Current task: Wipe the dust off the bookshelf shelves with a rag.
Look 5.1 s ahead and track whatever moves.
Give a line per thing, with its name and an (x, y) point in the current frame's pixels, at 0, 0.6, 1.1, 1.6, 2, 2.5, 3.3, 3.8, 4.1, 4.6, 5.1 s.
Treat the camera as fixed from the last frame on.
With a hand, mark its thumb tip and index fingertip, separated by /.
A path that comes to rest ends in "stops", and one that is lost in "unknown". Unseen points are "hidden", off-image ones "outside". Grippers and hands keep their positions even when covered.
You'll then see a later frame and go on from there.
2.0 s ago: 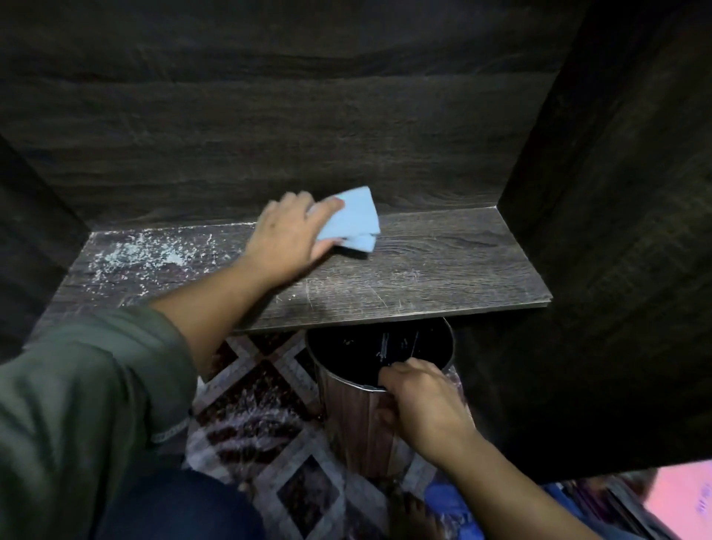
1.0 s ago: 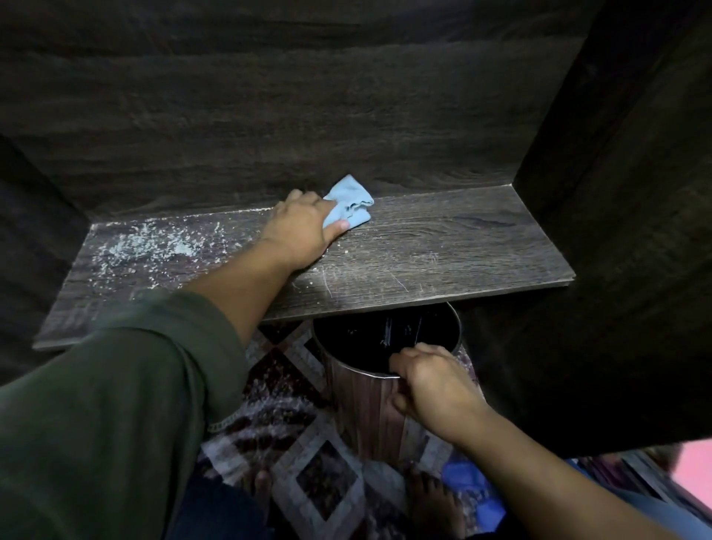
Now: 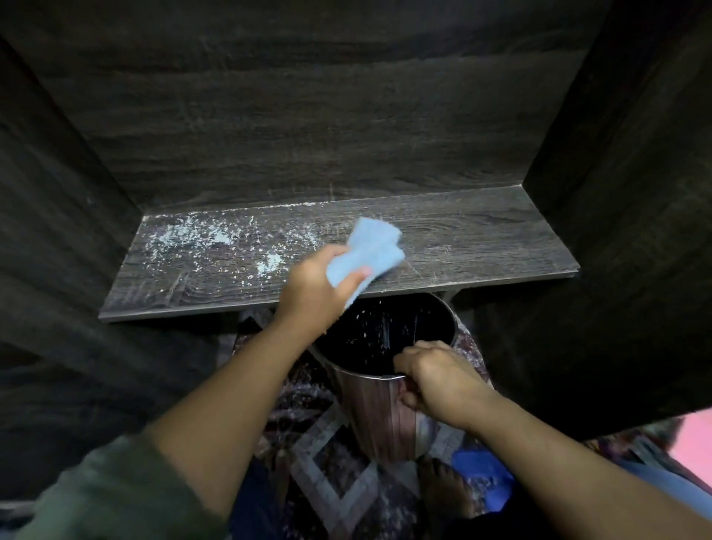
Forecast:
light blue rag: (363, 255) (362, 257) (352, 285) (308, 259) (126, 280) (147, 276) (244, 276) (293, 254) (314, 253) (362, 273) (352, 268)
wood-patterned trash bin: (384, 373) (384, 378) (381, 389) (359, 377) (328, 386) (326, 385) (337, 381) (355, 372) (362, 371) (376, 371) (374, 374)
left hand: (366, 265)/(348, 248) (362, 274)/(346, 253) (351, 289)/(336, 267) (305, 272)/(288, 252) (127, 286)/(98, 269) (172, 283)/(139, 259) (265, 291)/(242, 263) (297, 273)/(288, 239) (319, 270)/(316, 241) (361, 285)/(369, 262) (358, 285)/(359, 260)
right hand: (403, 389)/(399, 372) (401, 395)/(397, 375) (402, 410)/(397, 384) (373, 395)/(370, 371) (358, 410)/(354, 388) (345, 404)/(344, 381) (353, 401)/(349, 379) (370, 387)/(365, 368) (384, 390)/(381, 368) (393, 386)/(389, 368) (401, 416)/(396, 388)

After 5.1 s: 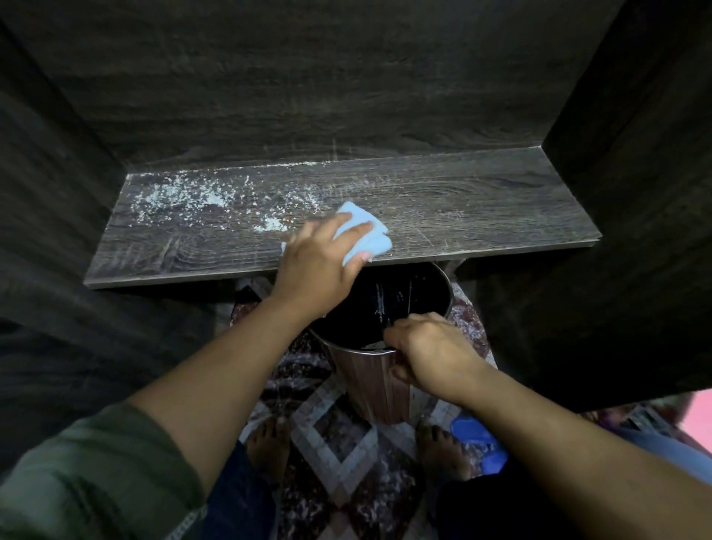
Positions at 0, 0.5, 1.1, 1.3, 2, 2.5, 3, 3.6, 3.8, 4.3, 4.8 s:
light blue rag: (358, 234) (264, 208) (296, 192) (324, 216) (333, 181) (371, 207) (385, 241) (327, 140) (321, 155) (335, 181) (334, 169)
wood-patterned trash bin: (380, 346) (374, 345) (378, 340) (380, 339) (385, 335) (387, 331) (393, 332) (395, 332) (396, 332) (395, 335) (387, 338)
left hand: (365, 252)/(366, 226) (272, 213)/(259, 186) (302, 206)/(296, 180) (331, 230)/(330, 206) (335, 193)/(337, 170) (358, 221)/(369, 201) (379, 260)/(392, 238) (331, 163)/(341, 145) (349, 183)/(344, 159) (357, 184)/(348, 164) (342, 172)/(335, 147)
right hand: (408, 389)/(403, 361) (393, 361)/(389, 341) (394, 355)/(391, 337) (401, 360)/(400, 342) (400, 347)/(395, 331) (400, 350)/(400, 333) (404, 351)/(402, 332) (407, 350)/(405, 332) (408, 353)/(406, 333) (407, 351)/(401, 331) (401, 352)/(393, 330)

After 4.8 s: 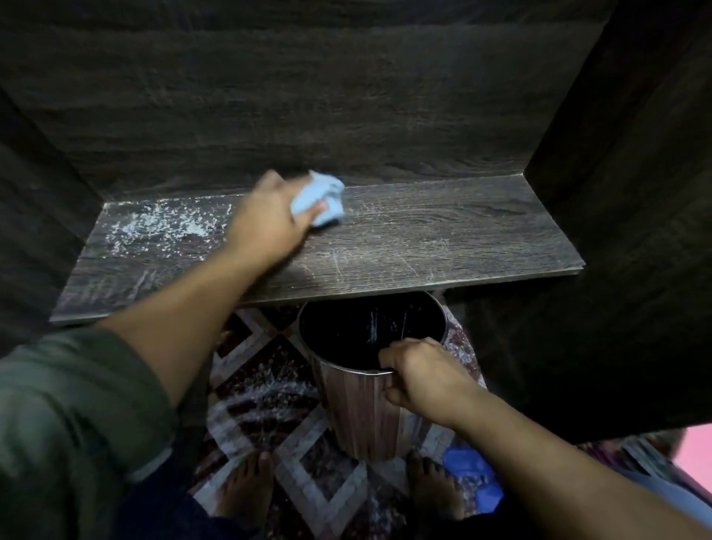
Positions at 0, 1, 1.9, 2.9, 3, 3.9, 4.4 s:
light blue rag: (316, 199) (178, 235) (175, 237) (341, 262) (348, 272) (316, 237) (307, 266)
wood-patterned trash bin: (372, 372) (355, 365) (342, 371) (368, 374) (367, 375) (360, 375) (350, 363)
left hand: (324, 202)/(317, 177) (208, 245)/(174, 226) (189, 254)/(177, 229) (340, 290)/(347, 263) (338, 304)/(351, 275) (311, 255)/(318, 228) (297, 284)/(311, 259)
right hand: (386, 386)/(378, 363) (373, 387)/(369, 367) (353, 387)/(352, 365) (377, 386)/(371, 360) (379, 388)/(372, 365) (374, 389)/(370, 368) (365, 379)/(356, 363)

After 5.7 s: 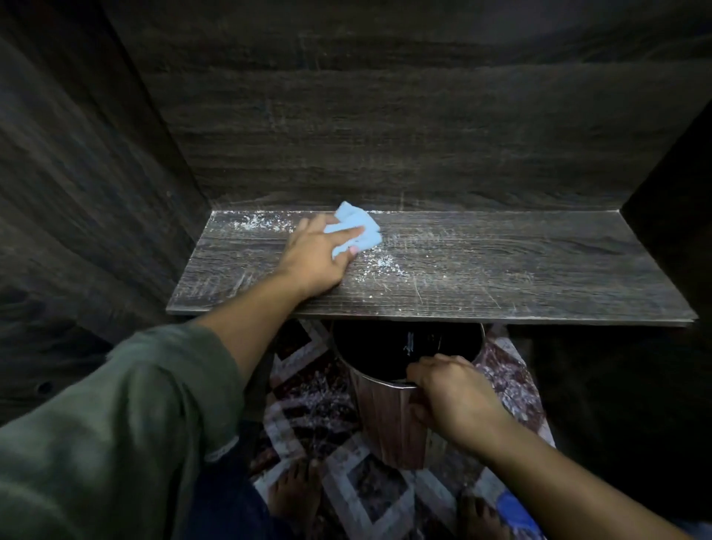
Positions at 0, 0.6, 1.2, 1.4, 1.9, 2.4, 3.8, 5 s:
light blue rag: (352, 230) (394, 238) (398, 248) (370, 203) (396, 250) (393, 218) (363, 233) (414, 292)
wood-patterned trash bin: (406, 384) (416, 384) (412, 396) (418, 390) (418, 395) (423, 390) (448, 395) (449, 414)
left hand: (354, 245)/(360, 224) (395, 254)/(402, 238) (389, 265)/(399, 251) (362, 226)/(370, 201) (402, 266)/(402, 245) (392, 232)/(395, 208) (368, 233)/(358, 214) (421, 303)/(412, 272)
right hand: (420, 421)/(419, 396) (428, 419)/(430, 394) (438, 445)/(431, 415) (432, 415)/(432, 394) (430, 415)/(428, 394) (442, 406)/(434, 393) (466, 437)/(468, 413) (466, 434)/(462, 413)

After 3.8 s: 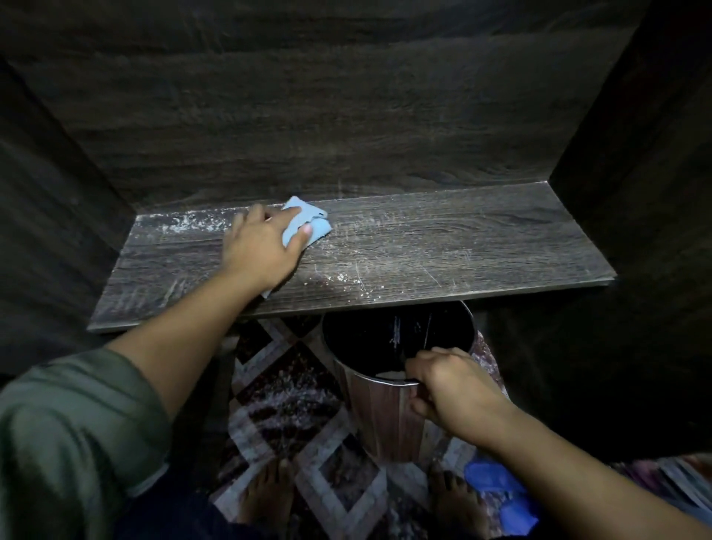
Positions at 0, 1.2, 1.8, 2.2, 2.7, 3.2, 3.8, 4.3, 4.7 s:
light blue rag: (301, 225) (347, 280) (245, 267) (159, 236) (246, 255) (155, 243) (137, 231) (285, 249) (284, 229)
wood-patterned trash bin: (397, 379) (398, 397) (354, 379) (329, 375) (320, 384) (334, 381) (338, 382) (350, 381) (365, 379)
left hand: (305, 224)/(295, 205) (352, 290)/(345, 261) (248, 262)/(230, 247) (160, 241)/(135, 229) (247, 259)/(237, 230) (179, 241)/(141, 218) (156, 239)/(124, 207) (288, 266)/(295, 230) (293, 239)/(285, 212)
right hand: (418, 416)/(417, 393) (416, 414)/(411, 394) (366, 390)/(360, 369) (341, 383)/(333, 366) (331, 394)/(328, 377) (340, 392)/(338, 374) (344, 393)/(340, 373) (355, 390)/(353, 370) (373, 391)/(369, 369)

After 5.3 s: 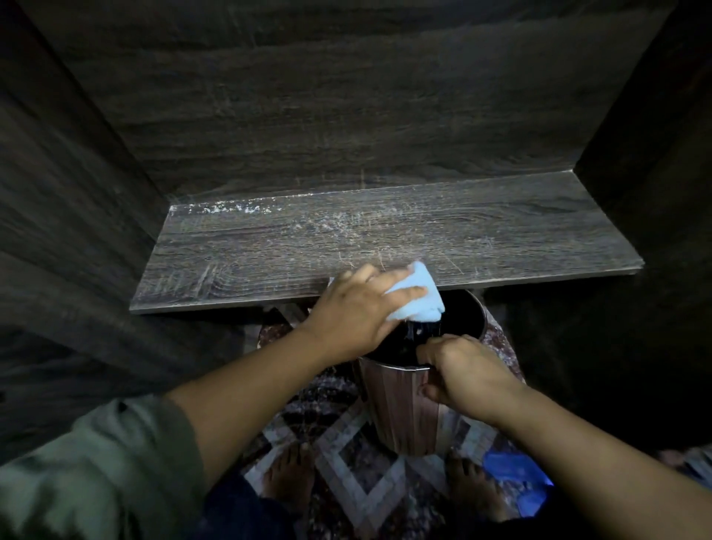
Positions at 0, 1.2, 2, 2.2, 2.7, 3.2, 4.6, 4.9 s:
light blue rag: (413, 295) (237, 201) (200, 207) (273, 211) (188, 210) (285, 206) (321, 216) (351, 202)
wood-patterned trash bin: (414, 367) (398, 360) (364, 354) (366, 353) (376, 354) (370, 355) (404, 357) (403, 357)
left hand: (401, 313)/(419, 288) (244, 201)/(227, 187) (219, 210)/(203, 196) (272, 219)/(276, 197) (208, 205)/(187, 197) (282, 201)/(282, 187) (330, 225)/(333, 206) (342, 204)/(350, 190)
right hand: (420, 383)/(417, 361) (405, 373)/(402, 354) (382, 393)/(378, 364) (373, 371)/(371, 352) (378, 368)/(377, 350) (375, 368)/(374, 349) (409, 368)/(407, 350) (409, 371)/(408, 351)

